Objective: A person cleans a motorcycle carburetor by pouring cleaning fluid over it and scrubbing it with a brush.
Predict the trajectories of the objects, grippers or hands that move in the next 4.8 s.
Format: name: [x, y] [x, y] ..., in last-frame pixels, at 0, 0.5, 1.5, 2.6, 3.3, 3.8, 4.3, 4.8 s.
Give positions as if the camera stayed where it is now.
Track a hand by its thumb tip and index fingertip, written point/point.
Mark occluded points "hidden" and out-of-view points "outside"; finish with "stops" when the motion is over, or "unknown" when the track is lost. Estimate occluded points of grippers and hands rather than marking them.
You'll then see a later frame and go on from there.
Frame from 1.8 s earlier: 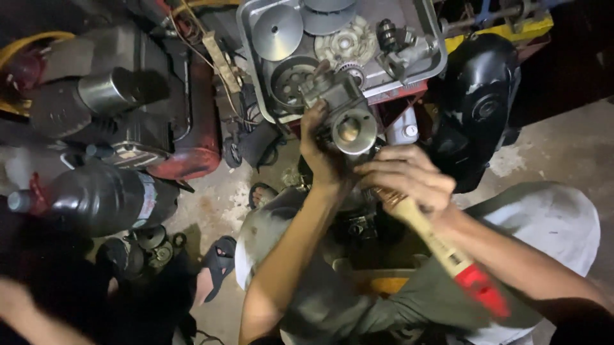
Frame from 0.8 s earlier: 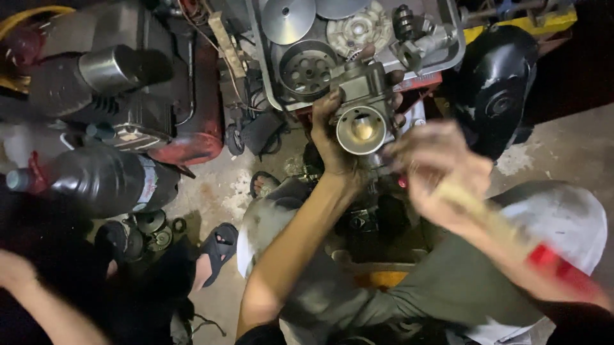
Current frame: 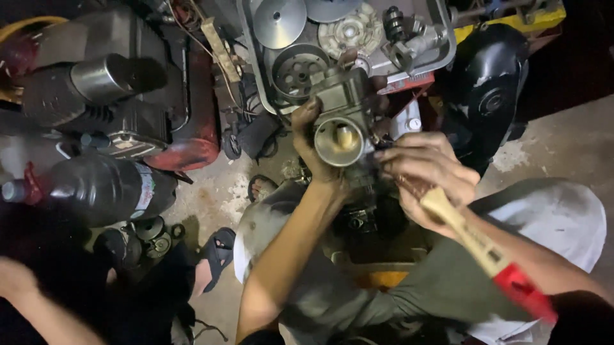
metal carburetor: [345, 125] [348, 121] [364, 124] [354, 120] [357, 105] [363, 103] [366, 103] [358, 104]
wooden paintbrush with red-tipped handle: [460, 228] [467, 222] [474, 214] [447, 237] [450, 234] [445, 219] [431, 224] [396, 242]
left hand: [312, 107]/[332, 85] [317, 100]/[367, 55] [332, 104]/[382, 75] [323, 107]/[333, 97] [341, 98]/[343, 80] [369, 94]/[338, 61] [383, 104]/[330, 59] [369, 99]/[327, 56]
right hand: [388, 179]/[383, 171] [386, 170]/[390, 159] [399, 177]/[395, 153] [385, 183]/[380, 178] [391, 193]/[388, 168] [402, 198]/[391, 156] [387, 179]/[387, 167] [376, 198]/[367, 182]

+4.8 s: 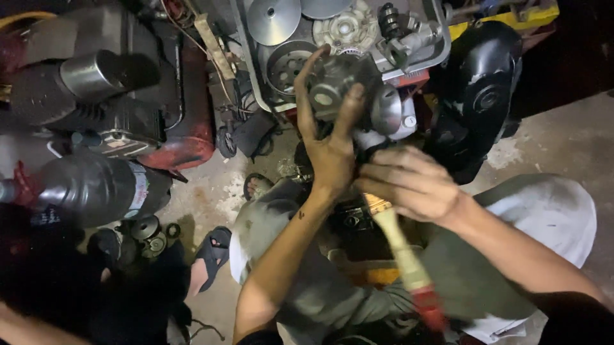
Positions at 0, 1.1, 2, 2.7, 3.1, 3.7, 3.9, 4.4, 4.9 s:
metal carburetor: [357, 100] [364, 100] [351, 122] [370, 138] [370, 139] [377, 136] [385, 136] [393, 157] [360, 157]
wooden paintbrush with red-tipped handle: [396, 240] [390, 227] [448, 242] [465, 222] [471, 219] [508, 195] [585, 127] [452, 96] [424, 129]
left hand: [368, 94]/[325, 50] [381, 104]/[335, 48] [317, 93]/[326, 86] [342, 102]/[360, 94] [346, 104]/[358, 95] [350, 91]/[375, 83] [339, 89]/[364, 70] [342, 97]/[367, 95] [313, 108]/[345, 100]
right hand: [375, 195]/[367, 179] [369, 187]/[370, 178] [397, 209]/[374, 194] [404, 191]/[408, 165] [414, 162]/[408, 166] [412, 159]/[418, 143] [455, 129]/[469, 110] [420, 137]/[411, 131] [383, 139]/[361, 125]

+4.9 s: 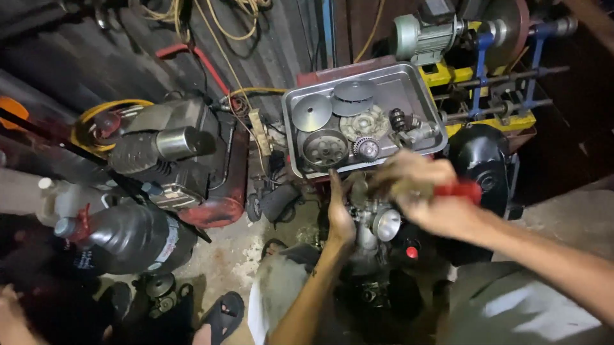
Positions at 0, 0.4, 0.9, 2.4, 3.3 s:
metal carburetor: [371, 217] [370, 206] [378, 191] [365, 184] [369, 187]
wooden paintbrush with red-tipped handle: [422, 190] [409, 210] [438, 153] [426, 251] [450, 202]
left hand: [333, 173]/[358, 169] [334, 165]/[368, 157] [359, 192]/[362, 163] [351, 177]/[338, 147] [347, 170]/[356, 151]
right hand: [391, 196]/[373, 185] [390, 191]/[372, 185] [393, 168]/[378, 162] [374, 221]/[363, 216] [392, 207]/[386, 208]

